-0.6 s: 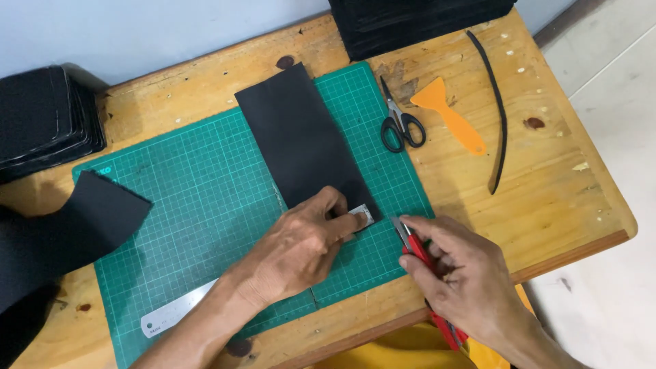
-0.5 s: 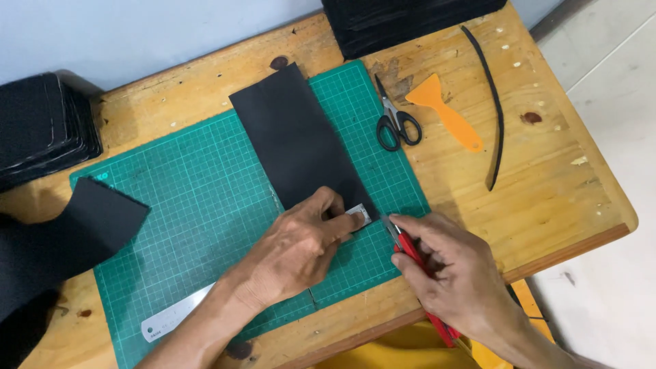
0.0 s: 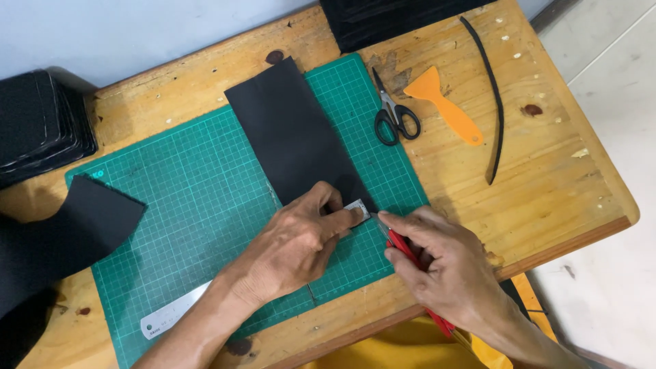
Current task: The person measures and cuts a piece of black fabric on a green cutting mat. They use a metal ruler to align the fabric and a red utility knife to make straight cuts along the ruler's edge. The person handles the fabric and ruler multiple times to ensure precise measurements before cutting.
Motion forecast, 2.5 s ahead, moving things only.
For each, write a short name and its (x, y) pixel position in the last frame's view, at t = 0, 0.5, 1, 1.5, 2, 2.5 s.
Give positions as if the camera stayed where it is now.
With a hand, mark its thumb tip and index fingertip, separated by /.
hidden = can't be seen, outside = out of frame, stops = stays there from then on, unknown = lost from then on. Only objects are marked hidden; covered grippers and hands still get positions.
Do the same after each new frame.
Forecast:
red utility knife: (407, 252) (401, 252) (392, 252) (382, 241) (380, 241) (403, 259)
right hand: (388, 251)/(380, 214) (384, 250)/(376, 211) (382, 252)/(372, 215) (379, 248)/(375, 217) (382, 256)/(373, 216) (392, 259)/(386, 245)

